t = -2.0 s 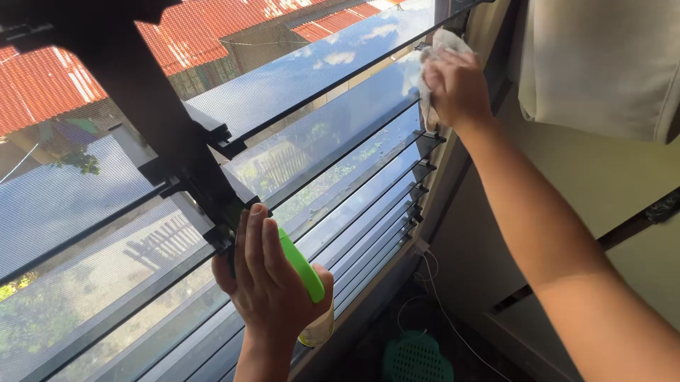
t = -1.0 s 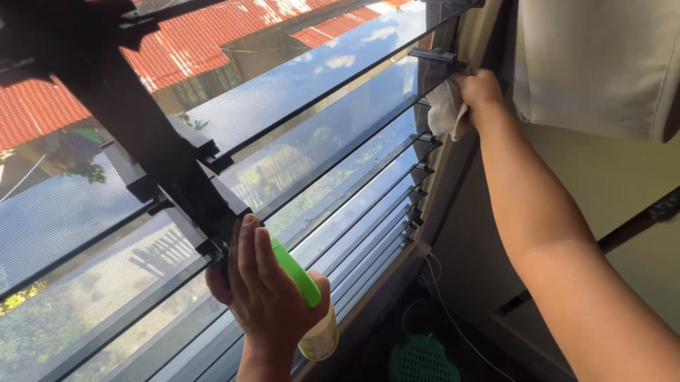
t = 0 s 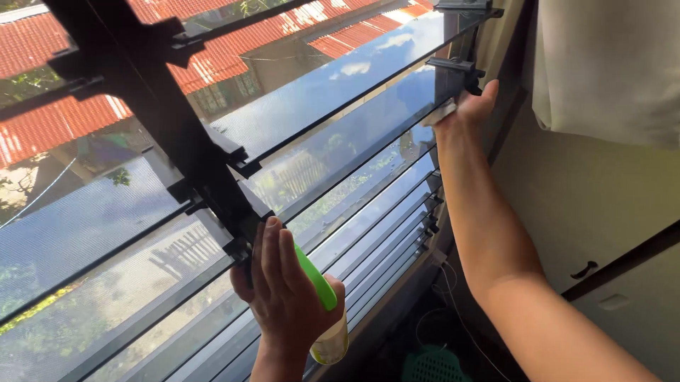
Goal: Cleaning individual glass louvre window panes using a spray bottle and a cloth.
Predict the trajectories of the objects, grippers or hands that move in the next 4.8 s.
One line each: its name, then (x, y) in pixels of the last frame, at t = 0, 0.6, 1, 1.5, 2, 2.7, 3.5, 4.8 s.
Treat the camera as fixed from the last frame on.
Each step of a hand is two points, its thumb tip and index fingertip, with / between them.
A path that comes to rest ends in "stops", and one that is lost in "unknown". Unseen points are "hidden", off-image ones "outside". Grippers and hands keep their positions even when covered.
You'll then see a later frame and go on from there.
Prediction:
white cleaning cloth: (441, 111) (464, 100) (417, 126) (424, 122) (435, 108) (322, 208) (331, 164) (451, 76)
right hand: (496, 79)/(452, 52) (543, 70)/(475, 57) (489, 93)/(433, 100) (499, 77)/(436, 100) (500, 86)/(455, 50) (386, 149)/(311, 143) (291, 220)/(277, 157) (405, 91)/(419, 105)

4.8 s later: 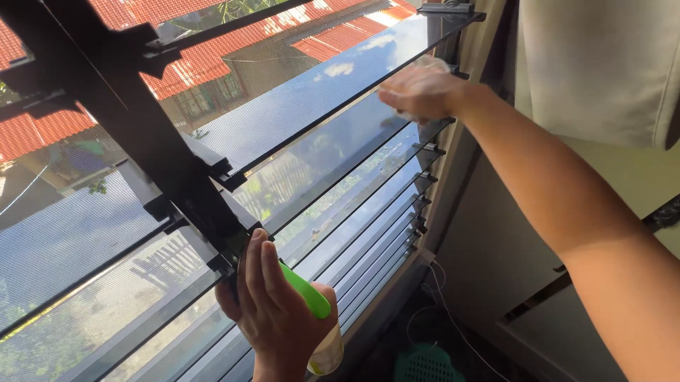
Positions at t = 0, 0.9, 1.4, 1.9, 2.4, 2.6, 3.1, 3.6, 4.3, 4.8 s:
spray bottle with green trigger head: (321, 323) (323, 320) (321, 325) (314, 330) (308, 325) (303, 330) stops
white cleaning cloth: (427, 81) (444, 76) (353, 153) (412, 91) (284, 160) (283, 181) (297, 156) (272, 182) (349, 143) (273, 194)
left hand: (305, 282)/(263, 244) (304, 281)/(263, 241) (303, 282)/(263, 242) (310, 282)/(264, 238) (301, 276)/(240, 239) (300, 275)/(243, 240) (300, 277)/(250, 239) (296, 276)/(244, 238) (298, 275)/(245, 241) (300, 278)/(252, 242)
right hand: (382, 96)/(397, 109) (452, 61)/(459, 49) (359, 178)/(335, 148) (383, 105)/(376, 88) (257, 210)/(225, 185) (267, 222)/(246, 204) (256, 182)/(278, 180) (281, 213)/(249, 200) (349, 137)/(335, 128) (269, 253)/(238, 215)

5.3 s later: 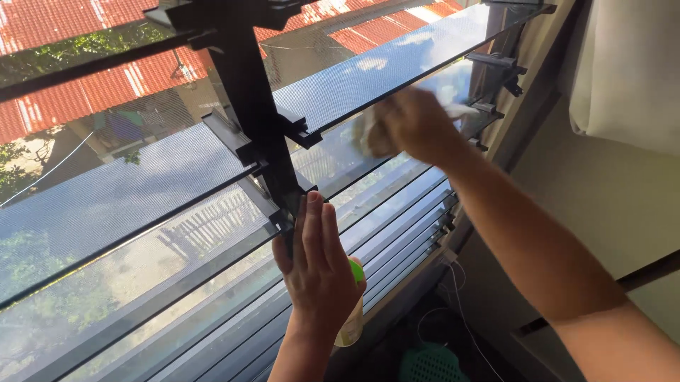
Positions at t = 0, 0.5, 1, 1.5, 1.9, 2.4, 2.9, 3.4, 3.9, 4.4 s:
white cleaning cloth: (382, 129) (409, 116) (465, 87) (452, 78) (407, 124) (436, 87) (465, 80) (504, 60) (448, 87) (416, 174)
right hand: (376, 101)/(377, 113) (369, 132)/(353, 121) (451, 79)/(468, 68) (428, 101)/(432, 101) (422, 134)/(399, 116) (444, 80)/(442, 77) (479, 83)/(491, 73) (510, 58)/(516, 65) (443, 98)/(447, 95) (438, 182)/(422, 171)

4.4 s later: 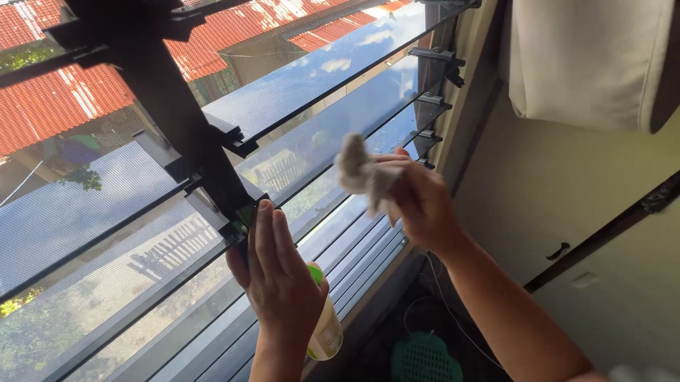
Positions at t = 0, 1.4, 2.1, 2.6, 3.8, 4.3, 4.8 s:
white cleaning cloth: (368, 174) (313, 176) (388, 94) (288, 169) (312, 146) (420, 79) (472, 128)
left hand: (290, 260)/(274, 212) (304, 251)/(275, 203) (299, 255)/(273, 212) (296, 252)/(272, 210) (294, 266)/(273, 219) (297, 256)/(277, 213) (307, 259)/(290, 206)
right hand: (389, 179)/(373, 170) (303, 164)/(295, 166) (365, 110)/(365, 106) (277, 205)/(253, 184) (290, 187)/(265, 168) (406, 79)/(413, 72) (512, 92)/(482, 91)

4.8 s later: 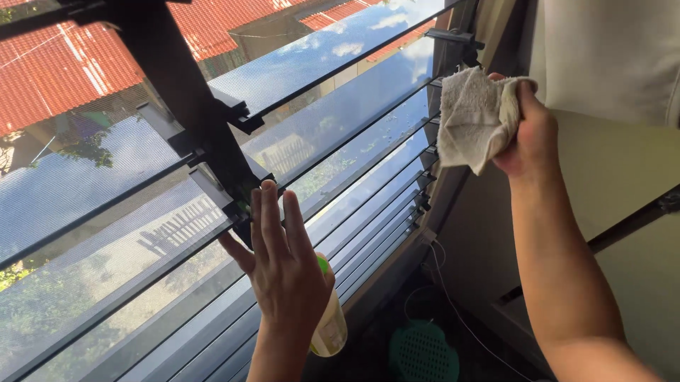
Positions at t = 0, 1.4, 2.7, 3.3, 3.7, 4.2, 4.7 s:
spray bottle with green trigger head: (327, 303) (390, 307) (287, 287) (294, 288) (291, 292) (296, 285) (303, 293)
white cleaning cloth: (478, 119) (417, 292) (386, 130) (294, 178) (305, 196) (300, 182) (361, 148)
left hand: (303, 248)/(286, 195) (408, 275)/(388, 269) (291, 269)/(275, 246) (299, 274)/(264, 230) (303, 283)/(295, 262) (314, 273)/(292, 241) (314, 286)/(298, 251)
right hand: (523, 82)/(492, 80) (398, 346)/(379, 279) (372, 131)/(369, 132) (249, 215)/(245, 188) (285, 222)/(257, 202) (289, 210)/(279, 198) (334, 176)/(324, 154)

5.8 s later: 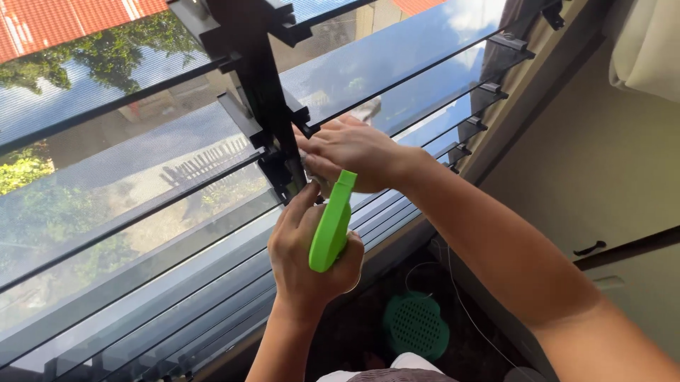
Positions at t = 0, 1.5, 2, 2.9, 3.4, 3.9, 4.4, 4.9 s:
spray bottle with green trigger head: (331, 231) (373, 236) (376, 239) (374, 235) (373, 234) stops
white cleaning cloth: (345, 133) (521, 51) (520, 60) (469, 82) (435, 95) (464, 98) (489, 71) (494, 64)
left hand: (345, 231)/(342, 210) (367, 235)/(349, 230) (371, 238)/(352, 230) (369, 232)/(349, 226) (372, 231)/(350, 224) (371, 233)/(350, 225) stops
right hand: (307, 159)/(290, 132) (456, 68)/(452, 50) (450, 67)/(455, 50) (458, 69)/(490, 47) (424, 90)/(452, 79) (406, 109)/(421, 115) (467, 71)/(463, 72) (472, 72)/(471, 61)

